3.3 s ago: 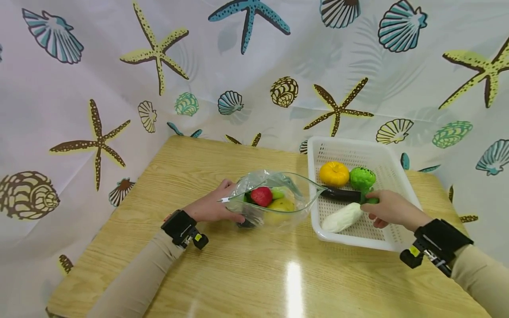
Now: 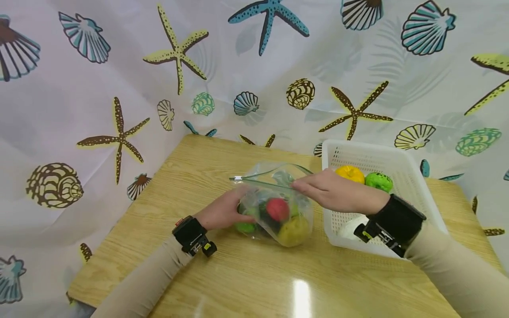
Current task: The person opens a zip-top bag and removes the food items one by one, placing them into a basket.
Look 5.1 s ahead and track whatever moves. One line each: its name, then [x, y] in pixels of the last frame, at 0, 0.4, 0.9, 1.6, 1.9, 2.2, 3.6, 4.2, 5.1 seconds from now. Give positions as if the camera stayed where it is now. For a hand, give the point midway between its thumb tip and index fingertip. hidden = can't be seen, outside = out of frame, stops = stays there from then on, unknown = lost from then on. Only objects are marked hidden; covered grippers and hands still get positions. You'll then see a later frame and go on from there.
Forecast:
clear zip-top bag: [274, 203] [275, 210] [272, 214] [276, 216] [274, 213] stops
small red fruit: [278, 209] [278, 211] [278, 216] [278, 216] [273, 217] [274, 216] [349, 198] [347, 211] hidden
yellow potato: [293, 231] [289, 237] [284, 226] stops
dark avocado: [268, 222] [264, 231] stops
left hand: [260, 203] [258, 213] [257, 206] stops
right hand: [291, 187] [291, 200] [289, 213] [289, 221] [280, 216] [272, 213] [347, 197] [341, 208] [294, 211]

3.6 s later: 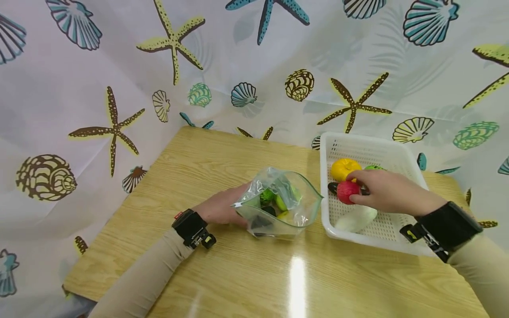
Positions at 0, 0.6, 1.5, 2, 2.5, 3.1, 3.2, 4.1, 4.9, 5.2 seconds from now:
small red fruit: [348, 192] [344, 205] hidden hidden hidden [347, 206] stops
yellow potato: [284, 216] [284, 216] [284, 216] hidden hidden hidden hidden [280, 209] [337, 180] [366, 181]
left hand: [255, 200] [255, 200] [256, 200] [255, 200] [257, 201] [258, 200] [258, 200] [257, 202] [254, 213] [255, 211]
right hand: [345, 190] [339, 201] [292, 204] [282, 213] [287, 213] [292, 216] [293, 215] [282, 204] [334, 174] [362, 175]

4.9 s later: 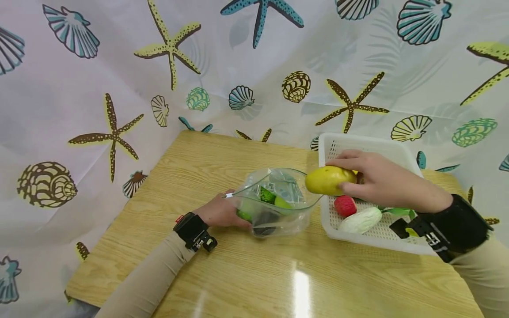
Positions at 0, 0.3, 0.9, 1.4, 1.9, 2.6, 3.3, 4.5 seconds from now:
yellow potato: [329, 180] [362, 182] [371, 203] [375, 206] stops
right hand: [331, 175] [359, 175] [362, 197] [351, 194] [299, 192] [282, 213] [282, 203] [285, 200]

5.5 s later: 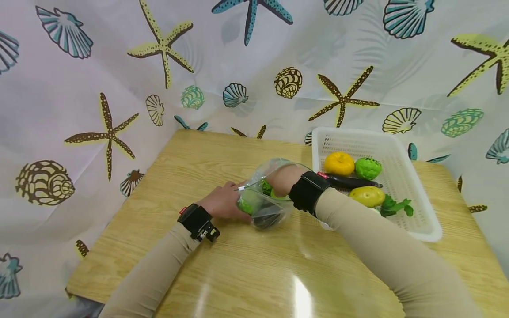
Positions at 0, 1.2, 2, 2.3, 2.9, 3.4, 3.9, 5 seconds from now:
light green pear: hidden [278, 195] hidden hidden [268, 183] [270, 184] hidden [268, 182]

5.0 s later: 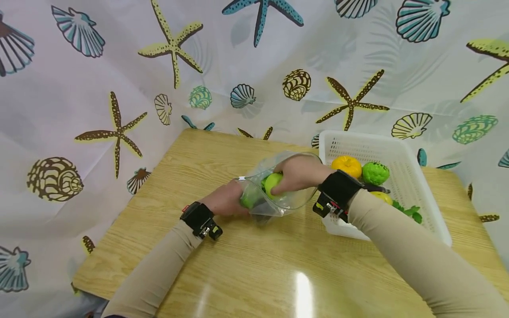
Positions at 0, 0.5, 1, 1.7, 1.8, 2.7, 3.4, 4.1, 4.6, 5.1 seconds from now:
white plastic basket: [379, 189] [379, 189] [379, 189] [379, 189] [379, 189] [379, 189] [379, 189] [396, 191] [409, 192] [422, 193]
light green pear: [274, 185] [287, 169] [352, 171] [376, 172] [382, 168] [353, 190] [398, 194] stops
right hand: [280, 185] [290, 169] [346, 167] [377, 165] [381, 165] [359, 192] [414, 191] [432, 194] unknown

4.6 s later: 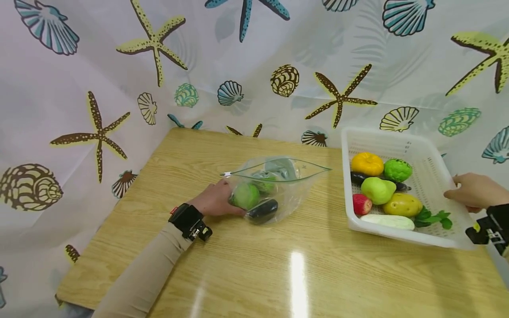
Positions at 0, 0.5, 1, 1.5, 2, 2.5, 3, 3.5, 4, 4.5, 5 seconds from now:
white plastic basket: [397, 186] [409, 186] stops
dark avocado: [262, 210] [262, 210] [262, 210] [262, 210] [262, 210] [262, 210] [262, 210] [262, 210] [264, 215] [278, 203] [294, 189]

